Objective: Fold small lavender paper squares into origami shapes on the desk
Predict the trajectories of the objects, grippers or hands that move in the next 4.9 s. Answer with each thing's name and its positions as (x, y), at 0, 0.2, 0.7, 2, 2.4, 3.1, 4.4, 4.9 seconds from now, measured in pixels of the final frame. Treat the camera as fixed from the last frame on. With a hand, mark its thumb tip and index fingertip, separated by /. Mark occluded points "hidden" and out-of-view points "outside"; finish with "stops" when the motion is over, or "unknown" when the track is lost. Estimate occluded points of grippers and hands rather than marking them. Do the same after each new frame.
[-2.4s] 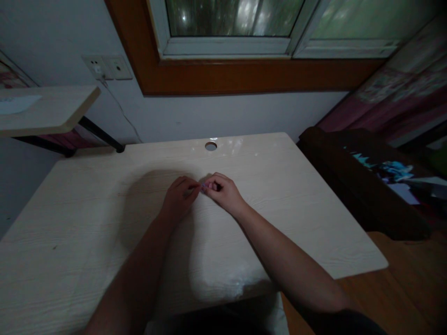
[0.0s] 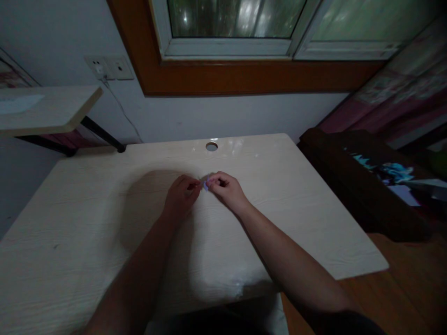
right hand: (208, 184)/(208, 184) (208, 183)/(208, 182) (209, 182)/(208, 185) (203, 187)/(204, 186) (207, 183)/(207, 188) (210, 186)/(211, 195) (206, 188)/(205, 187) (205, 188)/(204, 187)

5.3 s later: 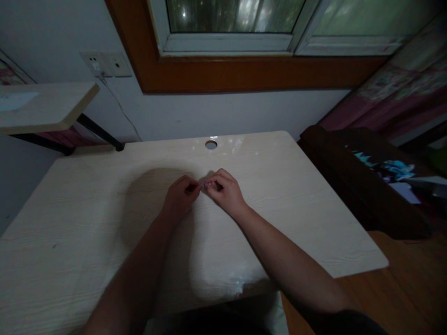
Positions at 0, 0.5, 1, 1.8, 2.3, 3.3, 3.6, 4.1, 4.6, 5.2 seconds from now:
left hand: (199, 187)/(197, 189) (199, 188)/(197, 189) (200, 186)/(200, 186) (200, 187)/(201, 190) (200, 188)/(201, 190) (200, 187)/(200, 188) (199, 187)/(200, 187) (200, 187)/(200, 187) (199, 186)/(198, 182) (200, 187)/(193, 173)

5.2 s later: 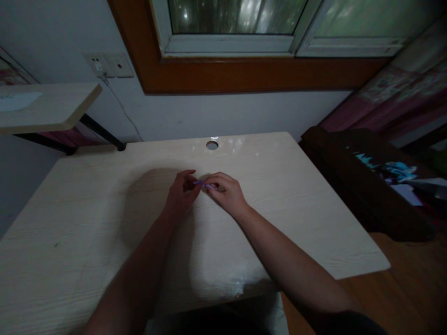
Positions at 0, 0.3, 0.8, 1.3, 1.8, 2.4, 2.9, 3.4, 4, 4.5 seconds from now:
left hand: (201, 187)/(194, 173) (198, 185)/(194, 175) (200, 186)/(193, 171) (199, 186)/(191, 171) (197, 185)/(190, 171) (200, 187)/(194, 174) (200, 185)/(192, 176) (200, 185)/(193, 178) (202, 187)/(196, 179) (200, 185)/(198, 186)

